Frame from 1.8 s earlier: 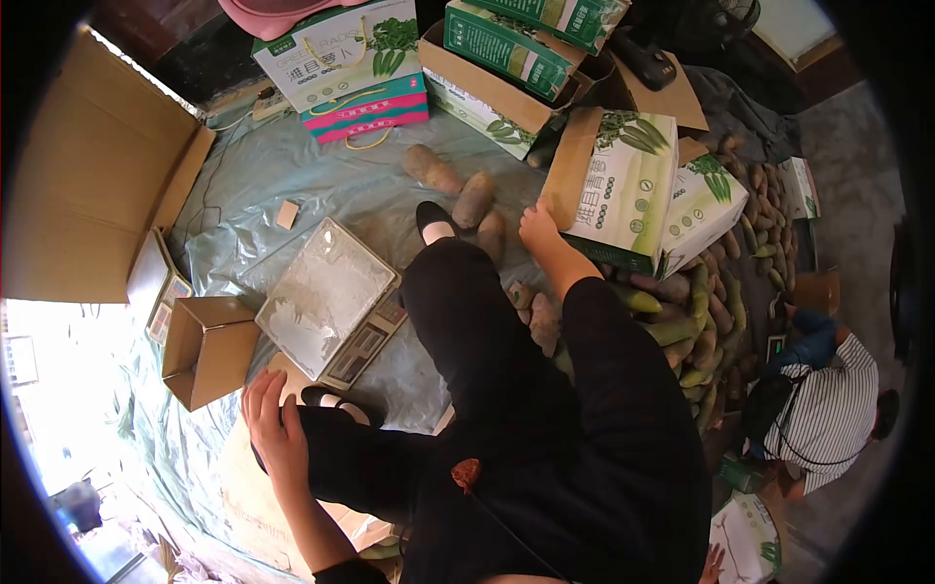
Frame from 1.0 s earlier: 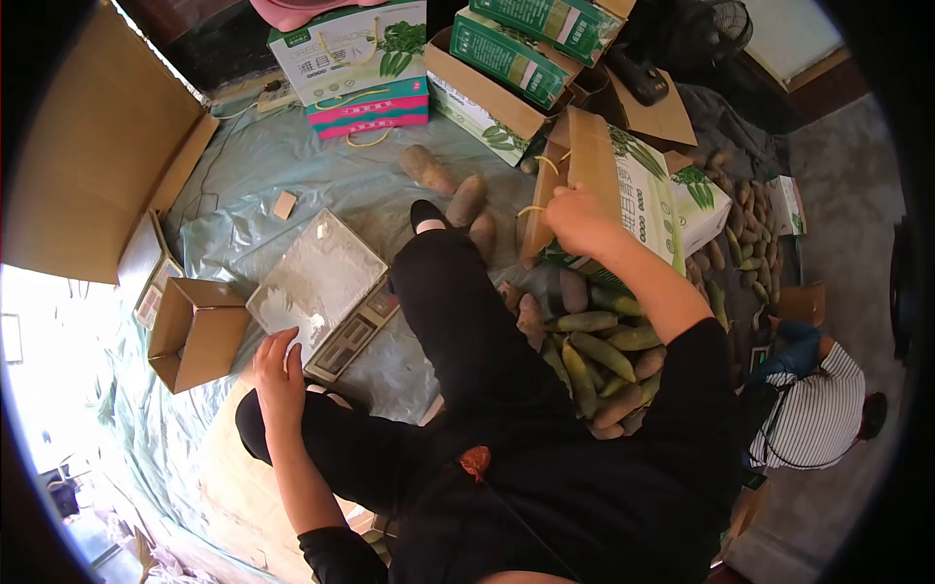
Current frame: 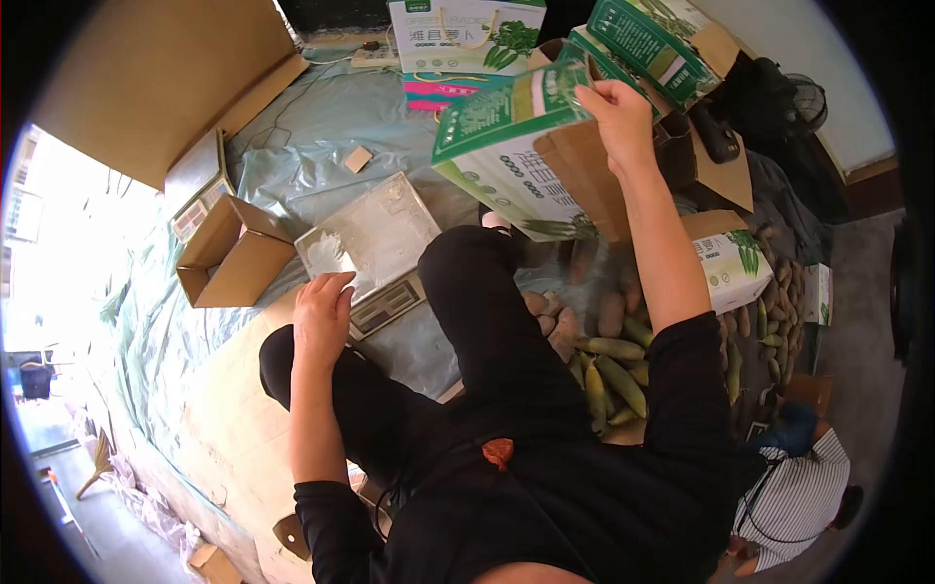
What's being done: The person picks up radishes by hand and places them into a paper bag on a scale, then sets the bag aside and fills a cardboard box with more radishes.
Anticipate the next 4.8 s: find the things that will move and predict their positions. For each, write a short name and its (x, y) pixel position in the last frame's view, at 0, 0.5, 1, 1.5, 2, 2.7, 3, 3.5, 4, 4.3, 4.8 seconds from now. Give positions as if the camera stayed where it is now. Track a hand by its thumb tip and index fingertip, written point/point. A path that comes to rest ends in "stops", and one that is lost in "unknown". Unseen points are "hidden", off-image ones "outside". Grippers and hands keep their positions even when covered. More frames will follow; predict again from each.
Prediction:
green and white carton with yellow handles: (533, 158) (392, 182) (355, 215) (355, 215) (369, 210) (376, 213) (381, 210) (369, 218) (361, 225) stops
long green radish: (621, 384) (621, 384) (621, 384) (621, 384) (621, 384) (621, 384) (621, 384) (621, 384) (612, 376) (617, 362) (538, 159)
left hand: (349, 292)/(352, 277) (331, 294)/(324, 266) (332, 309)/(323, 282) (346, 290)/(339, 265) (344, 205)/(328, 181) (355, 273)/(349, 257) (363, 265)/(352, 262) (350, 278)/(342, 268) (343, 278)/(340, 264) (345, 279)/(345, 270) (338, 282)/(345, 273)
right hand: (577, 89)/(581, 90) (316, 150)/(328, 142) (340, 242)/(338, 223) (544, 208)/(542, 200) (540, 320)/(540, 320) (548, 350)/(552, 351) (602, 349)/(605, 346) (635, 400)/(644, 391) (620, 404)/(638, 391) (636, 378)/(640, 370) (575, 185)/(579, 173)

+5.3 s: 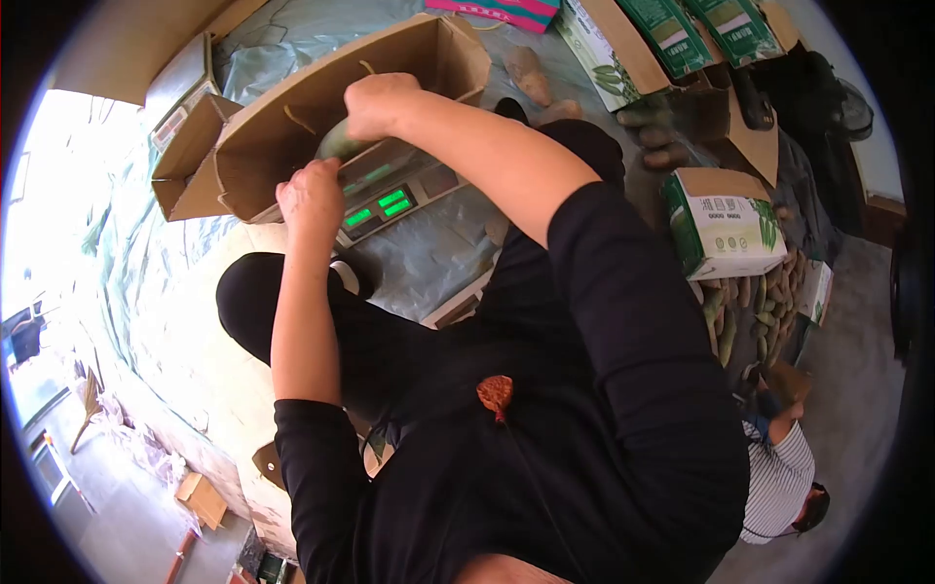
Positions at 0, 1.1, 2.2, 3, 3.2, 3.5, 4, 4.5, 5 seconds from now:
green and white carton with yellow handles: (351, 117) (373, 117) (352, 113) (348, 131) (360, 125) (369, 117) (371, 118) (361, 111) (349, 112)
long green radish: (342, 140) hidden hidden hidden (374, 123) stops
small green radish: hidden (607, 304) (638, 216) (391, 73) hidden hidden hidden hidden hidden
yellow-green radish: (604, 328) (604, 328) (604, 328) (604, 328) (604, 328) (604, 328) (604, 308) (596, 301) (628, 175)
right hand: (359, 127)/(366, 113) (588, 307)/(602, 304) (631, 226)/(641, 203) (383, 68)/(379, 48) (487, 50)/(482, 34) (605, 179)/(606, 172) (575, 324)/(587, 325) (585, 330)/(593, 325) (631, 215)/(641, 186)

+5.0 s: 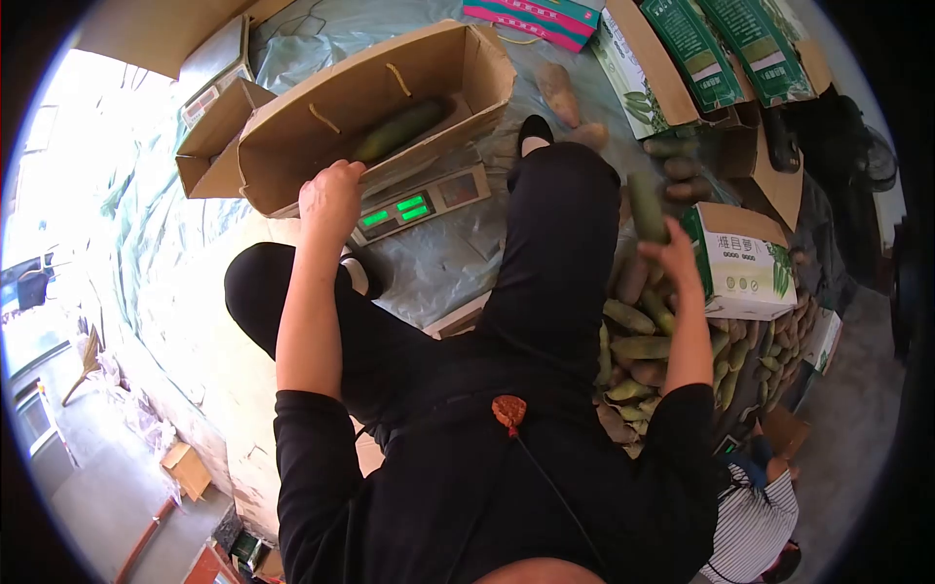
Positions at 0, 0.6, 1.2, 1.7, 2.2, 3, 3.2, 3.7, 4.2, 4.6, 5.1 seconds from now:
green and white carton with yellow handles: (374, 117) (368, 135) (393, 123) (396, 123) (388, 118) (375, 114) (373, 114) (369, 117) (386, 125) stops
yellow-green radish: (646, 207) (359, 81) (328, 137) (328, 137) (328, 137) (328, 137) (328, 137) (328, 137) (328, 137) hidden hidden
tapered green radish: (633, 340) (633, 340) (633, 340) (633, 340) (611, 319) (603, 337) (612, 310) (646, 122) (396, 124) stops
thick green radish: (641, 347) (641, 347) (641, 347) (641, 347) (641, 347) (641, 347) (641, 347) (641, 347) (641, 347) (641, 347) (667, 333)
right hand: (644, 248)/(658, 219) (420, 109)/(403, 71) (628, 186)/(630, 172) (580, 330)/(590, 317) (566, 328)/(577, 315) (586, 315)/(575, 320) (592, 307)/(602, 299) (671, 132)/(711, 101) (602, 120)/(605, 95) (619, 284)/(622, 277) (626, 344)/(625, 334)

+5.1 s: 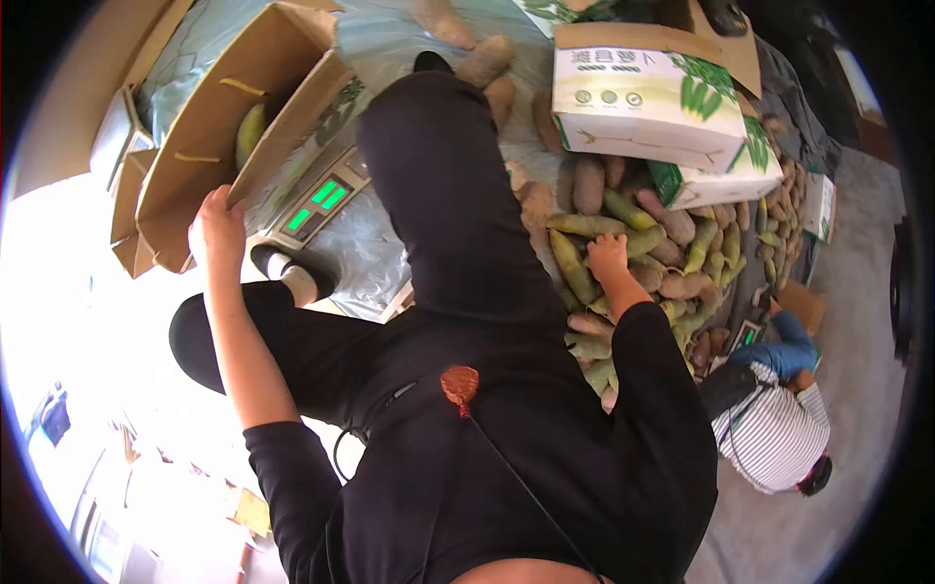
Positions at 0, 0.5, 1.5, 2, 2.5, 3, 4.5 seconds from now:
thick green radish: (637, 242) (632, 250) outside (300, 48) (294, 87) (291, 109) (291, 109)
slender green radish: (587, 225) (587, 225) (587, 225) (587, 225) (587, 225) (598, 227) (576, 143)
left hand: (237, 204)/(229, 188) (235, 205)/(230, 192) (230, 207)/(229, 195) (236, 203)/(228, 187) (239, 207)/(230, 189) (201, 237)/(185, 215) (186, 243)/(160, 223)
right hand: (599, 261)/(596, 249) (605, 265)/(599, 246) outside (320, 51)/(296, 10) (573, 205)/(573, 196) (567, 226)/(564, 213) (569, 156)/(587, 122)

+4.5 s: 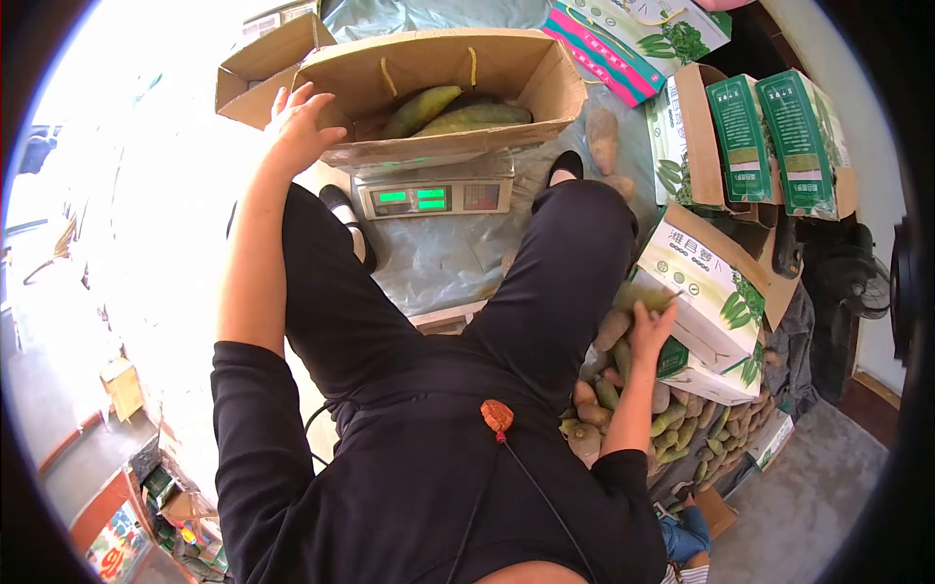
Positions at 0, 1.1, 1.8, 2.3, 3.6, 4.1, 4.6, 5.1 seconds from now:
slender green radish: (643, 296) (487, 122) stops
curved green radish: (567, 382) (567, 382) (567, 382) (559, 388) (652, 284) (483, 75) (430, 111) (430, 111)
left hand: (334, 134)/(326, 96) (333, 133)/(329, 103) (328, 118)/(323, 97) (329, 120)/(323, 96) (335, 123)/(327, 98) (330, 125)/(323, 101) (329, 123)/(325, 100) (320, 118)/(317, 98)
right hand: (639, 304)/(665, 289) (632, 258)/(635, 249) (579, 367)/(587, 359) (564, 361)/(575, 350) (663, 295)/(686, 291) (649, 118)/(655, 95) (582, 335)/(586, 331) (586, 378)/(593, 378)

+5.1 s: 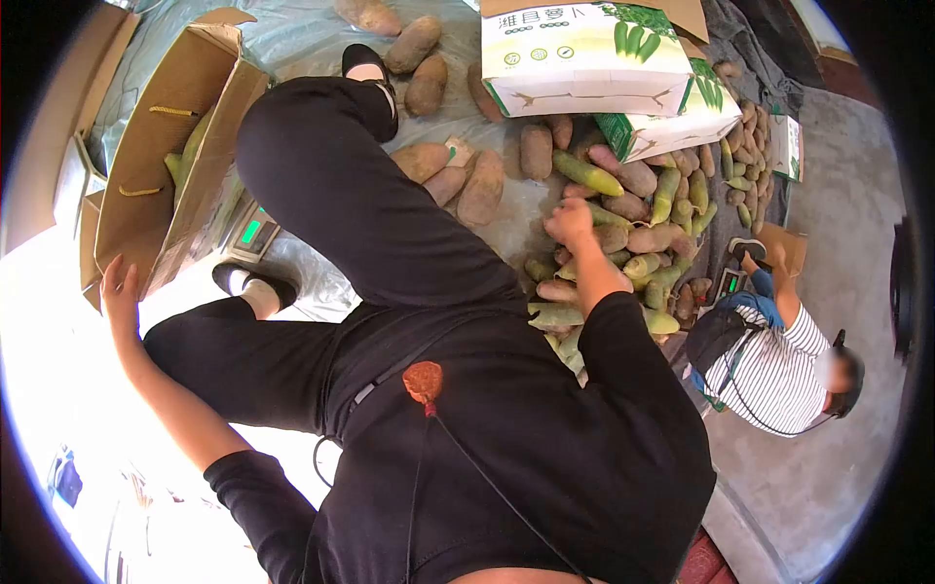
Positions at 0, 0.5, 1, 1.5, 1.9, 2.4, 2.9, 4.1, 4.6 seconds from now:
bright yellow-green radish: (587, 174) (584, 174) (565, 178) (545, 204) (534, 171) outside (190, 102) (203, 148) (203, 148)
right hand: (549, 214)/(557, 209) (600, 180)/(614, 181) (567, 195)/(576, 191) (553, 210)/(547, 219) (552, 193)/(543, 200) outside/(351, 9) (151, 80)/(181, 82) (481, 211)/(481, 213) (476, 199)/(476, 199)

